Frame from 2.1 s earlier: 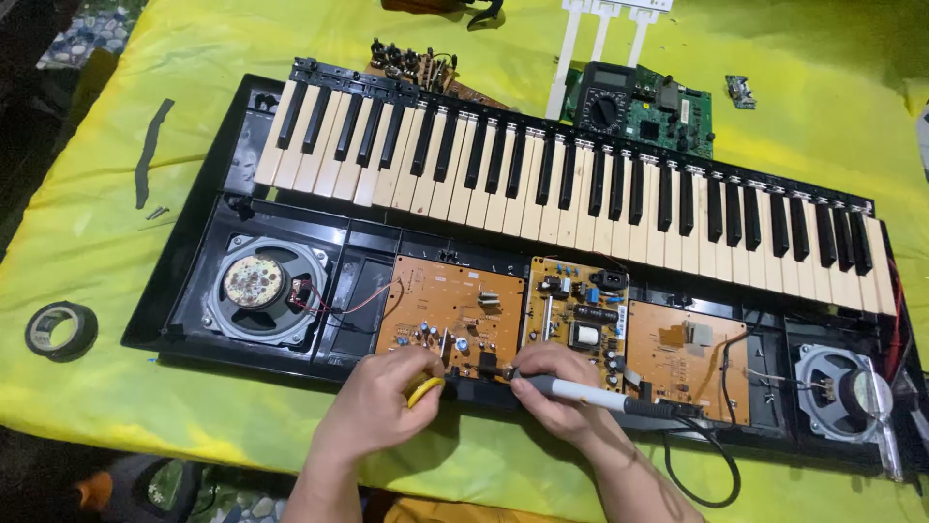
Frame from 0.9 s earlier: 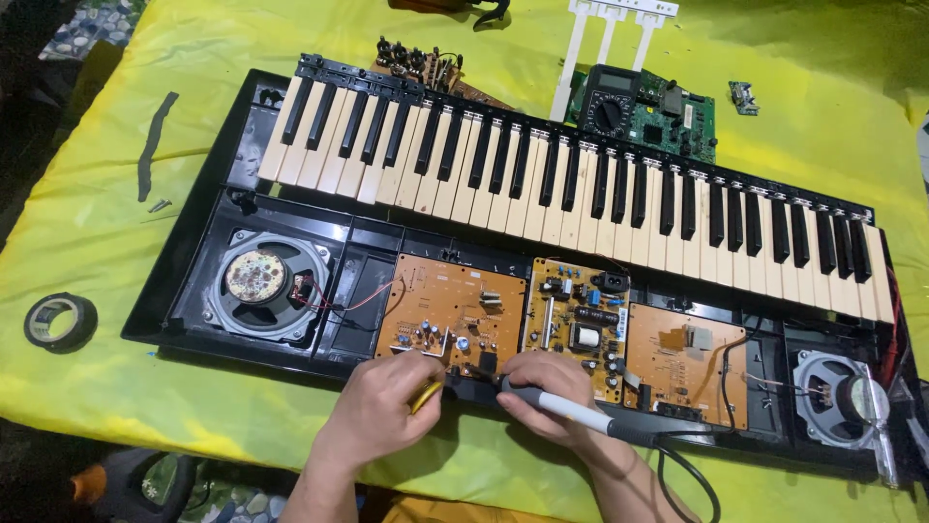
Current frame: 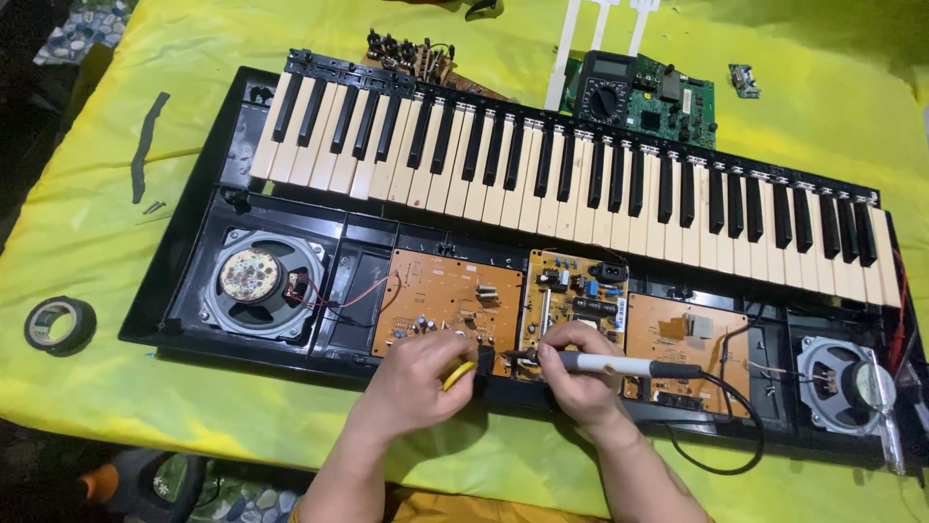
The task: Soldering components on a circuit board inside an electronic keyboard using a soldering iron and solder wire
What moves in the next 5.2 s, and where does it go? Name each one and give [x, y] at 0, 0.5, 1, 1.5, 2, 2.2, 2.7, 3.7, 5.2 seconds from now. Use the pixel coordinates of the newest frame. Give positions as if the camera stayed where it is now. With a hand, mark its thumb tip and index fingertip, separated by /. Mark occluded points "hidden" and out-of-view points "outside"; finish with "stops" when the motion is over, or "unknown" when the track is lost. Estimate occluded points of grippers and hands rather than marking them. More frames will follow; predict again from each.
white and grey soldering iron: [602, 363] [596, 361] [594, 363] [595, 363] [596, 359] [599, 356] [596, 356] [595, 355] [666, 297]
yellow solder wire spool: [457, 375] [464, 376] [462, 376] [469, 379] [508, 329] [499, 316] [497, 304] [491, 300] [522, 234]
left hand: [465, 366]/[469, 360] [473, 369]/[475, 360] [469, 369]/[470, 360] [472, 371]/[475, 365] [509, 334]/[515, 331] [499, 327]/[503, 318] [499, 311]/[509, 307] [495, 306]/[502, 305] [526, 240]/[537, 238]
right hand: [542, 344]/[547, 346] [540, 342]/[544, 346] [534, 346]/[541, 346] [534, 344]/[539, 347] [535, 340]/[543, 345] [533, 339]/[541, 342] [533, 338]/[541, 343] [530, 337]/[539, 344] [607, 283]/[619, 273]

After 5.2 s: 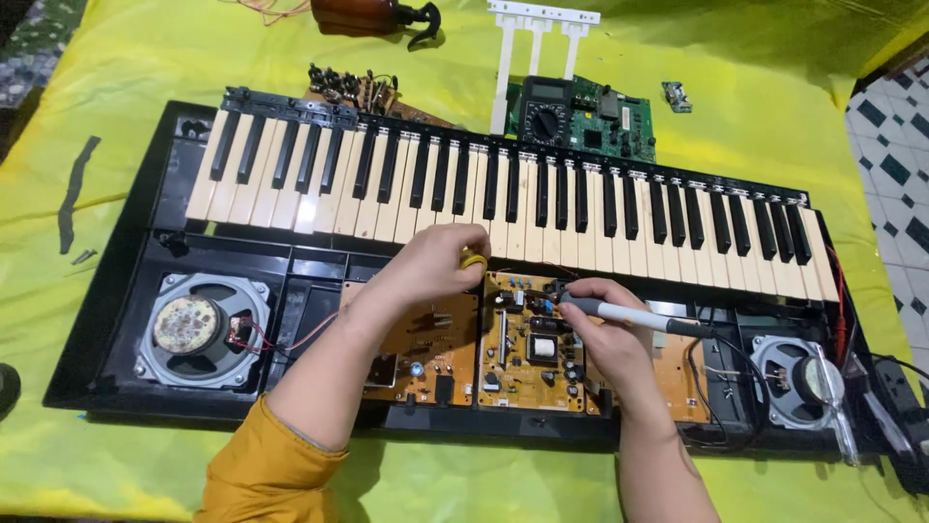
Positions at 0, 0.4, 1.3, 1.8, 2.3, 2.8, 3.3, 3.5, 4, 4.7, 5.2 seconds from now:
white and grey soldering iron: [617, 312] [609, 313] [602, 322] [623, 319] [609, 319] [608, 315] [625, 319] [617, 317] [615, 316] [620, 313] [636, 244]
yellow solder wire spool: [472, 260] [475, 264] [471, 263] [472, 258] [487, 269] [484, 268] [490, 278] [494, 281] [490, 277] [490, 276] [488, 266]
left hand: [476, 266]/[488, 263] [480, 267]/[486, 260] [475, 263]/[479, 255] [476, 259]/[484, 249] [493, 280]/[496, 271] [491, 275]/[491, 267] [495, 283]/[497, 276] [499, 285]/[501, 278] [493, 281]/[498, 274] [494, 282]/[501, 272] [498, 275]/[502, 262]
right hand: [560, 303]/[570, 292] [553, 304]/[562, 292] [549, 306]/[557, 294] [570, 299]/[576, 295] [557, 301]/[566, 292] [559, 300]/[568, 289] [576, 297]/[583, 294] [570, 298]/[579, 293] [566, 297]/[575, 290] [568, 296]/[578, 290] [593, 248]/[614, 229]

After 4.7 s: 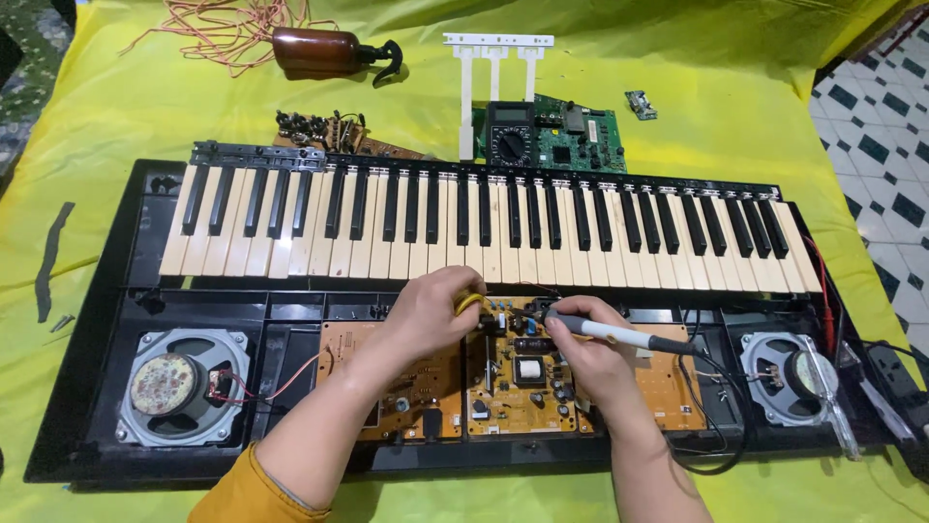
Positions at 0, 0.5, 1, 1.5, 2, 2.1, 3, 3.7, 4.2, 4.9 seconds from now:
white and grey soldering iron: [601, 330] [610, 259] [604, 265] [605, 265] [594, 307] [590, 312] [564, 331] [566, 334] [577, 329] [643, 346]
yellow solder wire spool: [469, 304] [466, 293] [465, 291] [462, 292] [495, 344] [497, 347] hidden hidden [499, 351] [482, 315]
left hand: [473, 309]/[479, 299] [477, 301]/[479, 289] [474, 298]/[476, 286] [472, 298]/[475, 285] [499, 340]/[506, 330] [502, 344]/[505, 335] [507, 351]/[511, 341] [504, 352]/[510, 341] [499, 357]/[505, 345] [495, 306]/[497, 291]
right hand: [548, 317]/[557, 310] [568, 267]/[587, 245] [562, 270]/[578, 257] [565, 270]/[577, 257] [545, 306]/[553, 294] [540, 310]/[548, 299] [528, 318]/[531, 314] [529, 320]/[532, 318] [530, 320]/[537, 317] [609, 332]/[604, 324]

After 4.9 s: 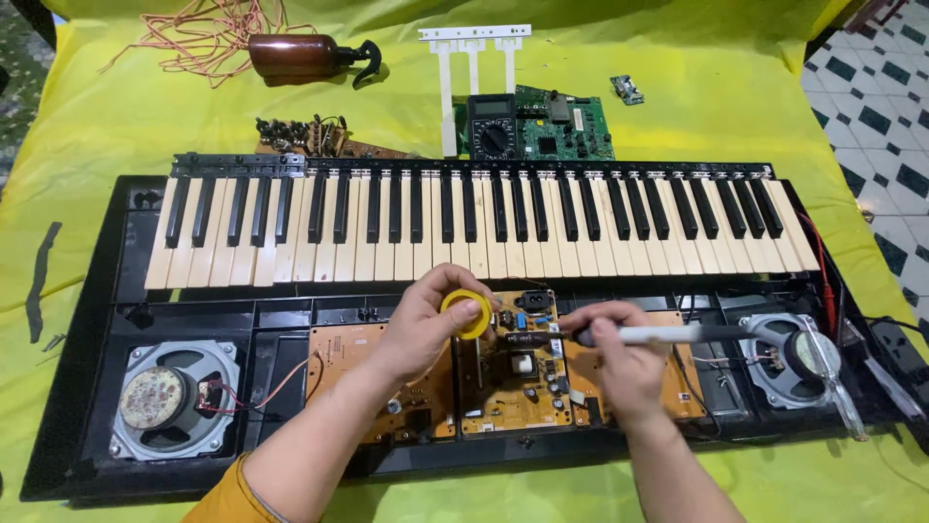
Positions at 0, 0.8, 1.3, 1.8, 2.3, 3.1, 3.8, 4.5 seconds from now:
white and grey soldering iron: [631, 334] [621, 376] [633, 375] [668, 364] [634, 341] [590, 362] [586, 368] [580, 374]
yellow solder wire spool: [464, 312] [491, 342] [473, 322] [457, 316] [450, 310] [478, 339] stops
left hand: [477, 302]/[479, 287] [505, 335]/[506, 325] [482, 310]/[485, 303] [473, 326]/[474, 303] [456, 324]/[464, 300] [473, 345]/[478, 336] stops
right hand: [597, 321]/[592, 314] [576, 350]/[578, 353] [589, 344]/[587, 352] [673, 361]/[607, 343] [564, 337]/[577, 325] [535, 354]/[545, 341] [531, 359]/[540, 351] [525, 365]/[534, 357]

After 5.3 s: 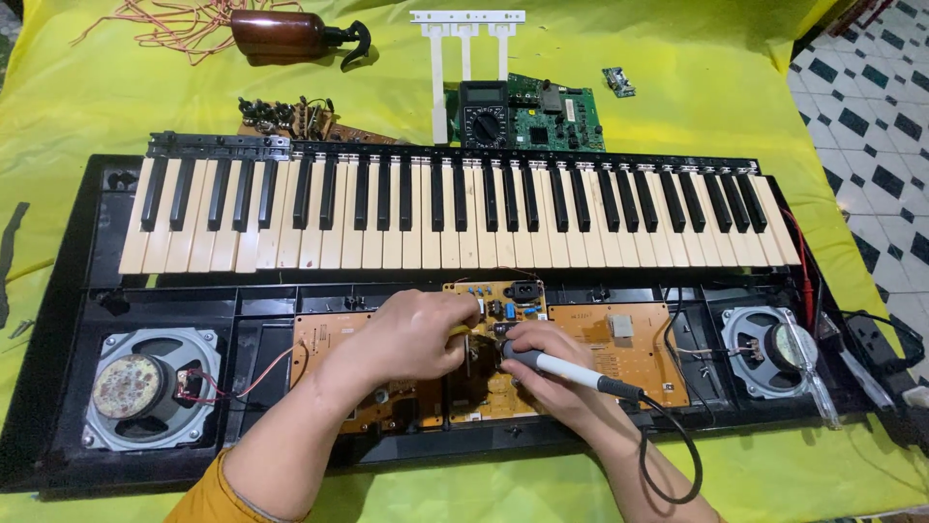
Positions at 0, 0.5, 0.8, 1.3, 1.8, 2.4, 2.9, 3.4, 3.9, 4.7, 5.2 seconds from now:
white and grey soldering iron: [560, 368] [559, 370] [563, 370] [557, 370] [557, 368] [566, 362] [562, 366] [573, 286] [541, 249] [534, 328] [553, 308]
yellow solder wire spool: [459, 331] [463, 338] [466, 340] [465, 340] [463, 339] [464, 328] [464, 328] [446, 303] [448, 304] [452, 323] [438, 300]
left hand: [455, 341]/[464, 327] [458, 346]/[467, 335] [458, 348]/[462, 336] [455, 346]/[461, 339] [457, 345]/[469, 333] [459, 335]/[480, 314] [458, 335]/[476, 319] [447, 317]/[453, 304] [448, 320]/[455, 302] [450, 331]/[462, 318] [441, 317]/[460, 311]
right hand: [503, 362]/[514, 353] [503, 363]/[512, 352] [506, 360]/[517, 351] [503, 364]/[512, 352] [502, 363]/[512, 352] [511, 349]/[523, 339] [507, 350]/[514, 341] [523, 301]/[526, 286] [500, 278]/[504, 274] [486, 322]/[496, 324] [501, 310]/[506, 312]

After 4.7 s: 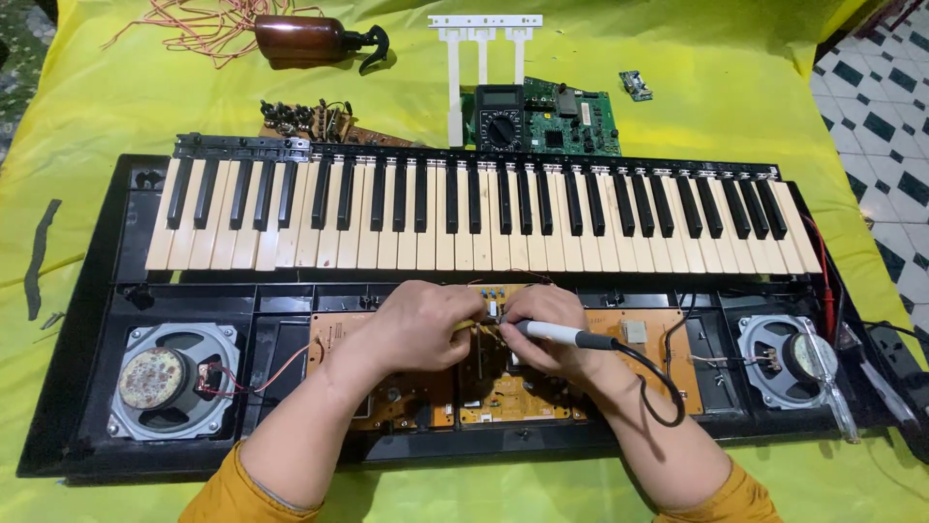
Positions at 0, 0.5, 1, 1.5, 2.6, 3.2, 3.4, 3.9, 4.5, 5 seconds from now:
white and grey soldering iron: [546, 331] [565, 311] [571, 250] [563, 248] [582, 247] [552, 262] [549, 277] [529, 319] [527, 320] [565, 302]
yellow solder wire spool: [464, 324] [451, 301] [439, 280] [444, 286] [459, 297] [466, 301] [462, 299] [466, 306] [466, 306] [458, 307]
left hand: [462, 332]/[475, 320] [453, 318]/[473, 312] [445, 298]/[448, 280] [448, 301]/[453, 284] [463, 312]/[471, 297] [472, 316]/[475, 298] [469, 313]/[474, 299] [472, 318]/[478, 302] [473, 318]/[478, 302] [462, 319]/[469, 306]
right hand: [498, 324]/[509, 326] [513, 312]/[518, 315] [528, 253]/[533, 257] [520, 256]/[523, 256] [528, 265]/[539, 270] [512, 283]/[517, 287] [503, 299]/[514, 304] [490, 313]/[513, 328] [487, 317]/[511, 329] [515, 309]/[530, 323]

